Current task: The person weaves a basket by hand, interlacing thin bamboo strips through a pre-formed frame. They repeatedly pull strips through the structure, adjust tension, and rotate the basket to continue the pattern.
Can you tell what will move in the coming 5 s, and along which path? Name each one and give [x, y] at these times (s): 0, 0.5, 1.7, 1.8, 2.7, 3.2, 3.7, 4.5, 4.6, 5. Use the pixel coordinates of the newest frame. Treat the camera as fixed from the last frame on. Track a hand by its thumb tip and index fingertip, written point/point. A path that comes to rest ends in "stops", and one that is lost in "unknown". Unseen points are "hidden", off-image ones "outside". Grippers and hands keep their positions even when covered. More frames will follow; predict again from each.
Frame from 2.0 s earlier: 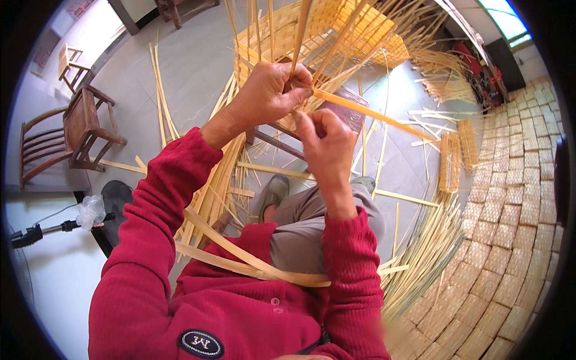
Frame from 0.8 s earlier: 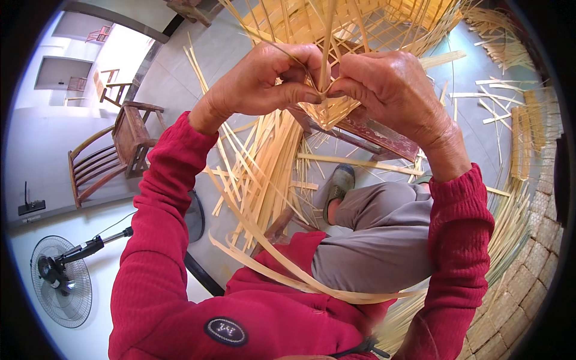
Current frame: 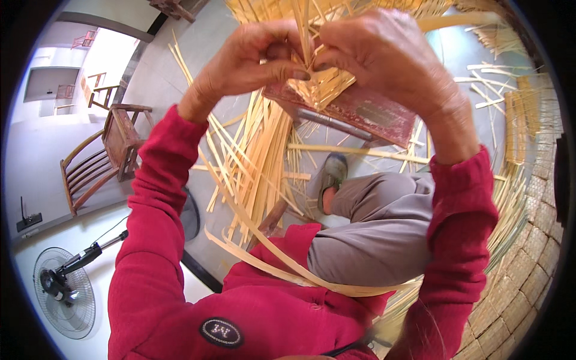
woven bamboo basket: [328, 22] [341, 10] [325, 2] [328, 3] [333, 11] [334, 17] [324, 9] outside stops
thin flat bamboo strip: [428, 22] [387, 46] [374, 70] [372, 57] [352, 29] [355, 35] [346, 31] [398, 62] [395, 70] [416, 54]
left hand: [305, 76]/[307, 57] [302, 85]/[291, 79] [313, 81]/[294, 71] [311, 78]/[293, 70] [242, 57]/[223, 12] [236, 29]/[220, 19] [255, 83]/[234, 70] [351, 44]/[342, 32] [351, 45]/[343, 34] [359, 36]/[350, 31]
right hand: [318, 62]/[337, 49] [376, 59]/[365, 55] [431, 45]/[409, 51] [439, 49]/[416, 50] [406, 31]/[402, 34] [398, 37]/[397, 41] [393, 40]/[393, 37] [382, 25]/outside [365, 27]/[359, 3] [391, 28]/[395, 29]

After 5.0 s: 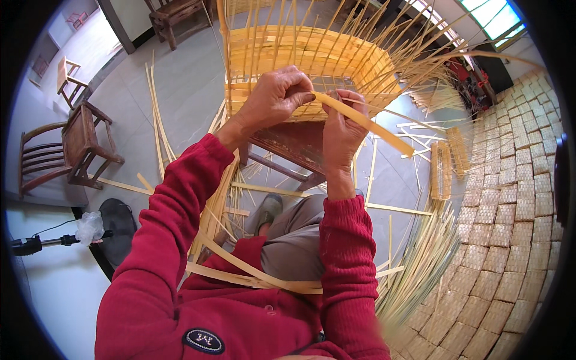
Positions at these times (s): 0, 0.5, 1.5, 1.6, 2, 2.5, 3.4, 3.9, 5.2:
woven bamboo basket: [308, 65] [309, 75] [288, 82] [286, 79] [275, 80] [276, 80] [284, 94] [290, 104] [304, 96]
thin flat bamboo strip: [347, 110] [335, 96] [316, 112] [317, 114] [312, 113] [316, 99] [335, 99] [335, 106] [331, 112]
left hand: [314, 97]/[309, 92] [302, 97]/[305, 91] [297, 106]/[296, 102] [299, 107]/[297, 102] [299, 105]/[295, 99] [306, 93]/[305, 91] [313, 94]/[314, 92] [313, 97]/[313, 94] [235, 50]/[240, 41]
right hand: [334, 93]/[337, 94] [343, 99]/[342, 99] [328, 123]/[331, 115] [337, 122]/[339, 112] [320, 102]/[318, 91] [330, 105]/[327, 107] [382, 114]/[376, 109] [359, 134]/[361, 110] [364, 123]/[360, 140]

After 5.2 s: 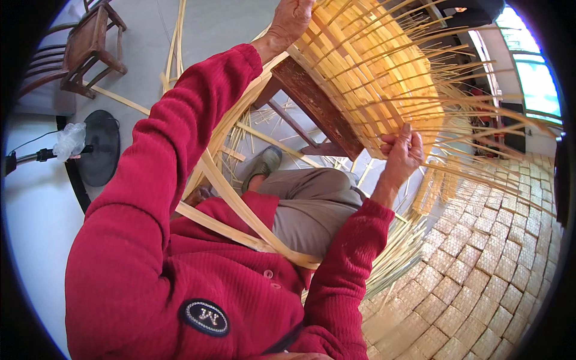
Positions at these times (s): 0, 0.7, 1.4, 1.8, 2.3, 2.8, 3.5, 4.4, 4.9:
long flat bamboo strip: hidden [236, 209] [241, 205] [256, 218] [243, 251] [262, 240] [395, 185] [329, 113] [328, 98]
curved pale bamboo strip: [252, 220] [252, 220] [252, 220] [223, 254] [234, 279] [212, 280] [236, 234] stops
creased pale bamboo strip: hidden hidden hidden [289, 208] [220, 254] [221, 250] [262, 221] stops
left hand: outside [184, 181]/[184, 166] [154, 176]/[162, 165] [210, 186]/[228, 176] [194, 249]/[200, 246] [229, 222]/[225, 211] [369, 168]/[368, 158] [321, 96]/[322, 96] [353, 129]/[356, 123]
right hand: [409, 123]/[397, 135] [351, 226]/[345, 216] [312, 262]/[317, 259] [336, 261]/[339, 260] [310, 272]/[309, 268] [284, 285]/[285, 275] [410, 226]/[413, 219] [406, 205]/[409, 199] [401, 219]/[392, 217]

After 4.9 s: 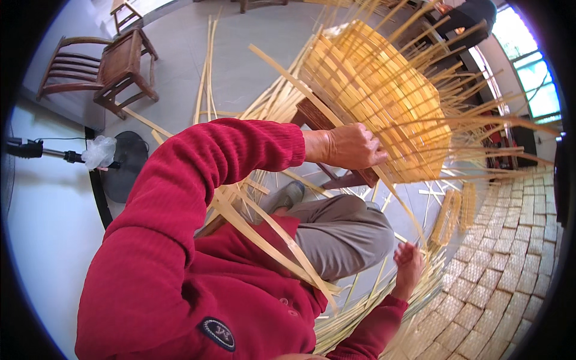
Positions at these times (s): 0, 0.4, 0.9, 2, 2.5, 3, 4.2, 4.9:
woven bamboo basket: [378, 99] [378, 99] [378, 99] [376, 97] [381, 94] [380, 99] [364, 73] [387, 91]
long flat bamboo strip: [347, 130] [360, 141] [359, 143] [387, 84] [384, 87] [382, 87] [424, 57] [417, 76]
left hand: [369, 158]/[372, 152] [392, 191]/[398, 182] [358, 123]/[369, 119] [424, 46]/[403, 63] [451, 120]/[454, 98] [468, 154]/[468, 149] [414, 148]/[425, 151] [448, 7]/outside
right hand: [419, 245]/[410, 244] [393, 213]/[391, 217] [406, 228]/[399, 229] [398, 130]/[395, 131] [397, 128]/[393, 127] [395, 129]/[393, 130] [461, 181]/[454, 177] [435, 141]/[435, 139]

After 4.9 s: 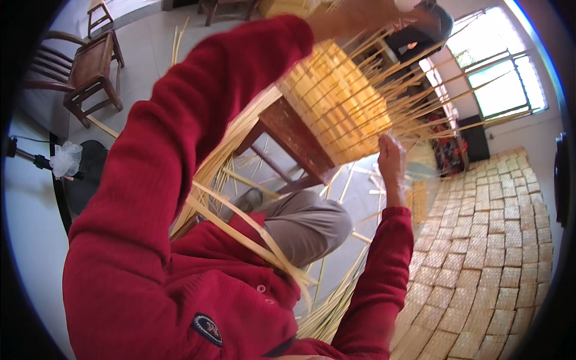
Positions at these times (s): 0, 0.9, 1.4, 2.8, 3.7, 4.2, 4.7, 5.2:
woven bamboo basket: [337, 99] [333, 102] [333, 105] [340, 112] [331, 110] stops
long flat bamboo strip: [364, 85] [355, 91] [350, 110] [356, 113] hidden hidden hidden hidden
left hand: [397, 30]/[396, 8] [335, 82]/[341, 84] [325, 90]/[346, 84] [336, 81]/[341, 83] [195, 162]/[196, 162] [201, 166]/[200, 168] [198, 165]/[198, 166] [191, 162]/[192, 167]
right hand: [381, 138]/[381, 137] [377, 146]/[375, 143] [371, 147]/[370, 143] [373, 157]/[372, 152] [387, 168]/[394, 156] [391, 177]/[401, 166] [387, 181]/[397, 169] [386, 191]/[398, 181]

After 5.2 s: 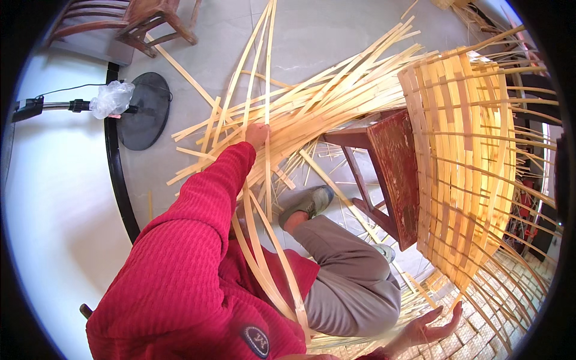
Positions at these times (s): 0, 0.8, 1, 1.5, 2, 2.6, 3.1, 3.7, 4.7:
long narrow bamboo strip: [267, 121] [325, 109] [357, 128] [409, 173] [420, 169] [445, 197] [397, 170] [354, 115] [303, 137]
left hand: [268, 127]/[269, 132] [328, 104]/[329, 100] [356, 118]/[360, 113] [429, 219]/[441, 219] [445, 149]/[454, 160] [433, 308]/[426, 310] [297, 29]/[306, 32] [365, 78]/[373, 75] [273, 126]/[272, 125]
right hand: [445, 309]/[462, 309] [420, 297]/[433, 290] [412, 281]/[435, 272] [408, 295]/[409, 291] [378, 348]/[380, 344] [399, 326]/[413, 314] [396, 308]/[400, 297] [334, 165]/[342, 155] [358, 233]/[363, 213]

